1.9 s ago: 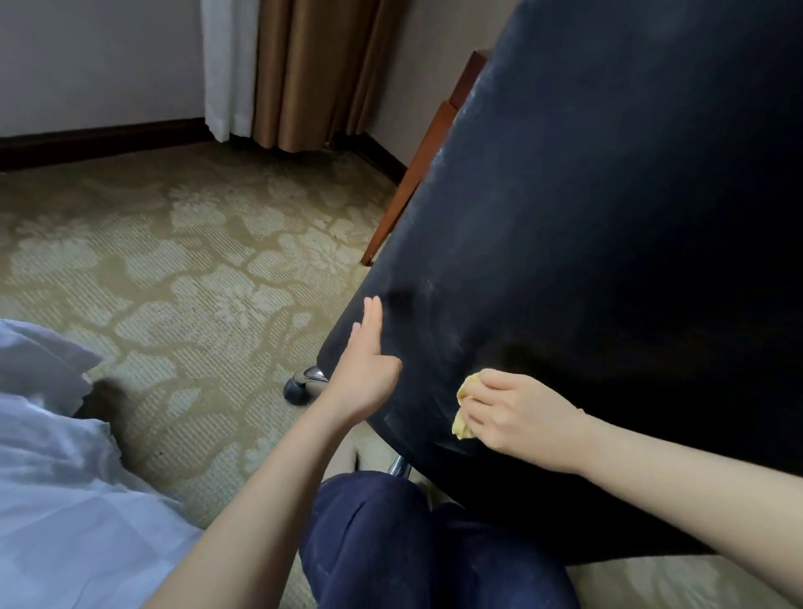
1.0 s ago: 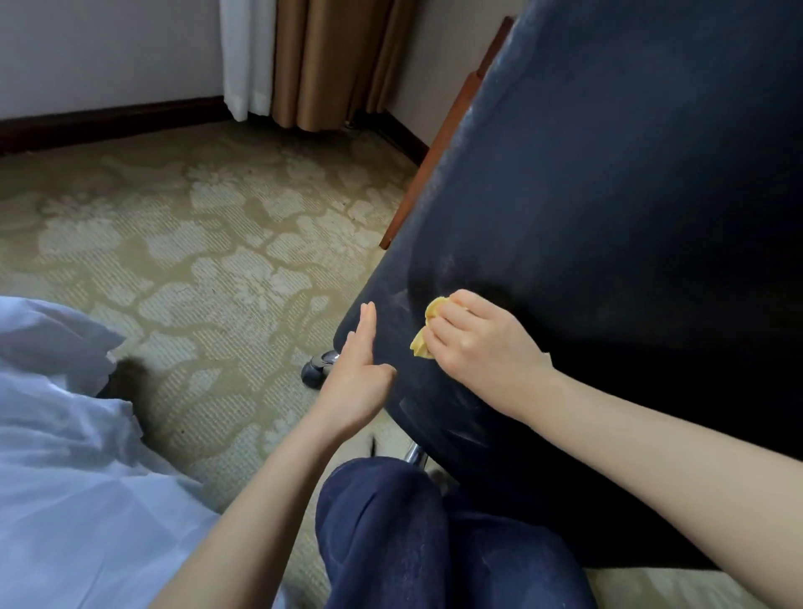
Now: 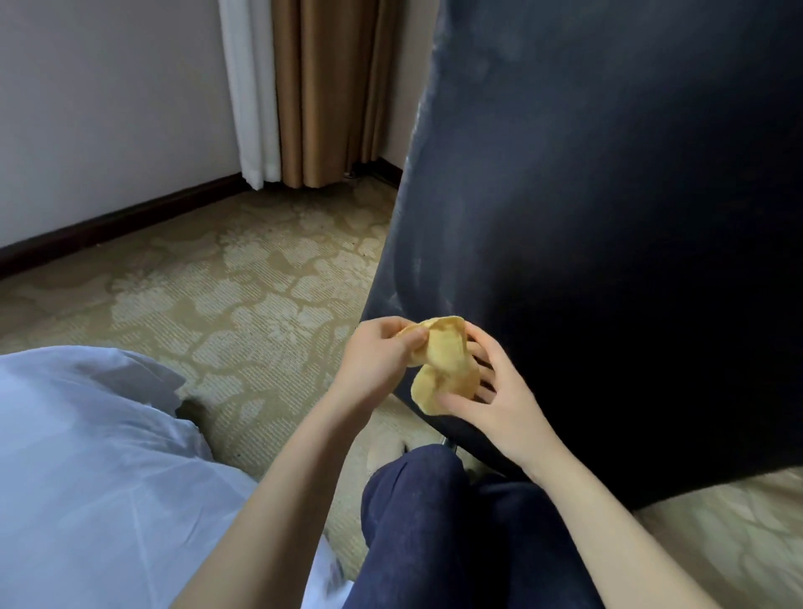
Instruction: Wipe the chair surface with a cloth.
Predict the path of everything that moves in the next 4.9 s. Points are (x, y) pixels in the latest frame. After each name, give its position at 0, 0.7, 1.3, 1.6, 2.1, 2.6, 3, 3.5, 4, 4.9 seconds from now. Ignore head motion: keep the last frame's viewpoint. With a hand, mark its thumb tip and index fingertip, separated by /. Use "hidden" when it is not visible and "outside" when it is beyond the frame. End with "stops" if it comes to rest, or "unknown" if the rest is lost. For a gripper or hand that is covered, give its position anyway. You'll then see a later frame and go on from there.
yellow cloth: (443, 364) (476, 372) (464, 184) (422, 262) (457, 341) (397, 208) (388, 310) (493, 381) (402, 236) (547, 412)
black swivel office chair: (590, 245) (590, 245) (590, 245) (590, 245) (590, 245) (590, 245) (590, 245) (548, 278) (551, 288) (564, 287)
left hand: (422, 326)/(435, 338) (461, 364)/(468, 362) (393, 364)/(401, 353) (392, 345)/(402, 334) (394, 335)/(389, 310) (362, 343)/(341, 303) (357, 345)/(345, 295) (410, 338)/(390, 276) (393, 333)/(392, 267) (403, 337)/(394, 272)
right hand: (425, 397)/(452, 324) (492, 363)/(471, 341) (473, 168)/(474, 181) (425, 263)/(433, 282) (468, 353)/(475, 359) (405, 217)/(410, 232) (393, 321)/(400, 336) (495, 389)/(512, 400) (419, 229)/(424, 238) (554, 419)/(570, 439)

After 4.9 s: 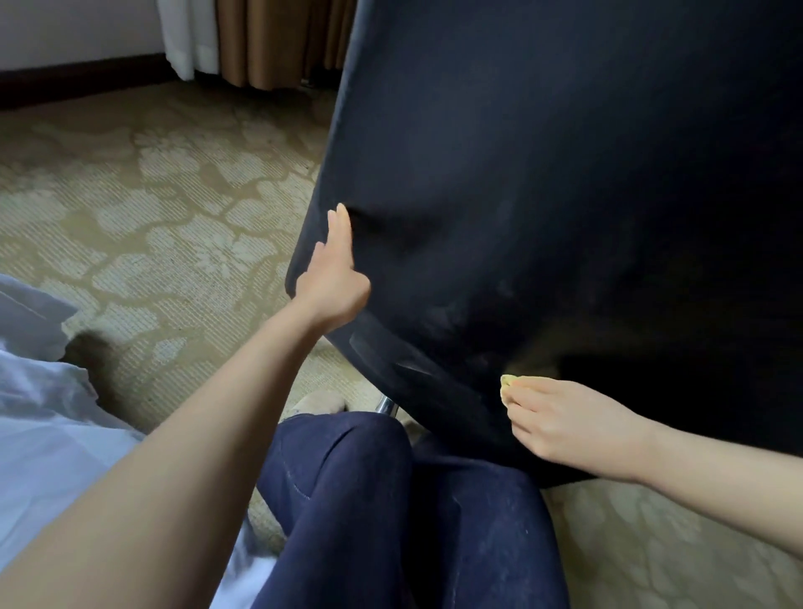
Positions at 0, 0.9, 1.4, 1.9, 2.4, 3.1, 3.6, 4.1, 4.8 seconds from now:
yellow cloth: (509, 387) (411, 306) (577, 430) (434, 250) (457, 385) (489, 290) (418, 328) (375, 350) (399, 304)
black swivel office chair: (552, 239) (525, 255) (579, 243) (561, 255) (542, 281) (563, 266) (463, 275) (469, 267) (505, 273)
left hand: (347, 283)/(341, 196) (356, 320)/(369, 231) (369, 320)/(366, 229) (373, 346)/(383, 249) (369, 348)/(388, 257) (358, 349)/(383, 258) (270, 333)/(271, 259) (330, 311)/(328, 224) (330, 294)/(331, 215)
right hand: (520, 398)/(530, 417) (405, 316)/(423, 340) (586, 452)/(594, 455) (435, 254)/(452, 283) (455, 399)/(468, 411) (492, 291)/(504, 308) (338, 254)/(320, 261) (376, 364)/(395, 376) (400, 309)/(417, 329)

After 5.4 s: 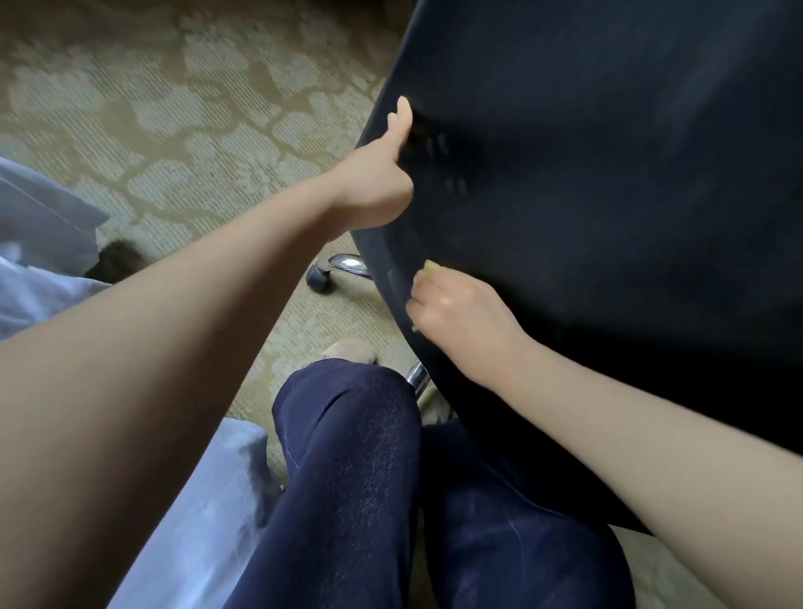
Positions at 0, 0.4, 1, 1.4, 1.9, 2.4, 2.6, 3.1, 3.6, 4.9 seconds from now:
yellow cloth: (428, 271) (527, 411) (374, 117) (425, 261) (472, 396) (472, 262) (400, 218) (431, 329) (567, 466) (548, 466)
black swivel office chair: (596, 239) (654, 230) (565, 235) (565, 235) (580, 234) (603, 256) (578, 265) (562, 257) (718, 305) (721, 313)
left hand: (385, 195)/(398, 96) (395, 265)/(408, 168) (308, 288)/(297, 221) (312, 268)/(315, 203) (397, 242)/(412, 117) (391, 244)/(424, 125) (344, 243)/(362, 144) (364, 281)/(390, 218) (475, 349)/(509, 220) (461, 372)/(507, 266)
right hand: (421, 288)/(433, 313) (524, 430)/(541, 450) (401, 89)/(378, 90) (390, 280)/(373, 274) (476, 419)/(504, 439) (479, 273)/(484, 287) (408, 202)/(396, 195) (441, 357)/(450, 373) (573, 495)/(579, 503) (560, 506)/(562, 499)

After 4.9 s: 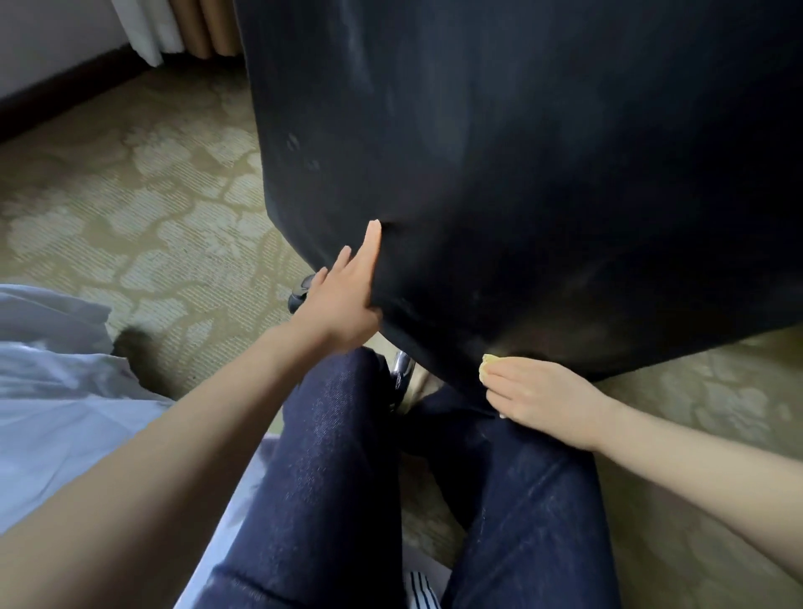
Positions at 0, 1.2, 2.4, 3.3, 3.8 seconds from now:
yellow cloth: (488, 367) (558, 309) hidden outside outside
black swivel office chair: (521, 188) outside outside outside outside
right hand: (507, 395)/(505, 388) (575, 334)/(554, 334) unknown

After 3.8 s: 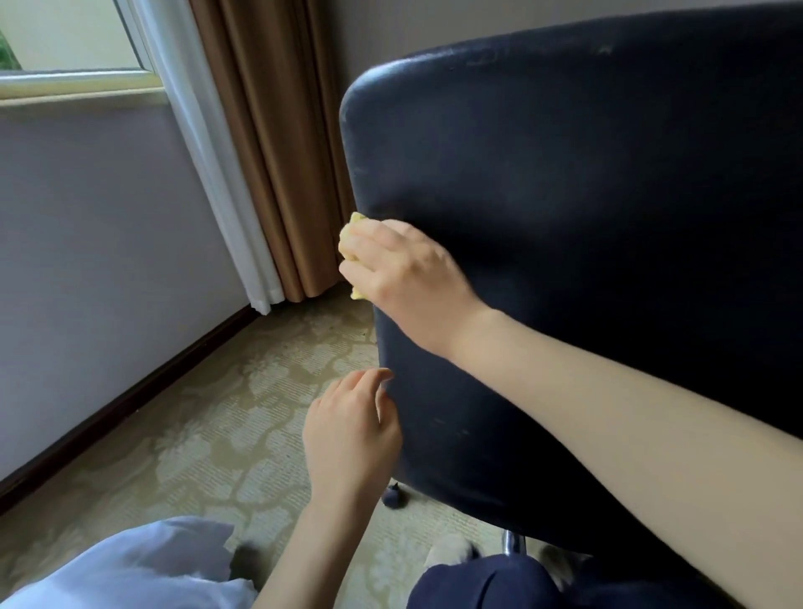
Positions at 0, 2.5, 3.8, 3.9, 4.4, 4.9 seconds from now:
yellow cloth: (354, 251) outside outside outside outside outside
black swivel office chair: (583, 295) outside outside outside outside hidden
left hand: (378, 396)/(391, 376) outside/(756, 95) outside outside outside outside
right hand: (369, 242)/(360, 267) outside outside outside outside outside

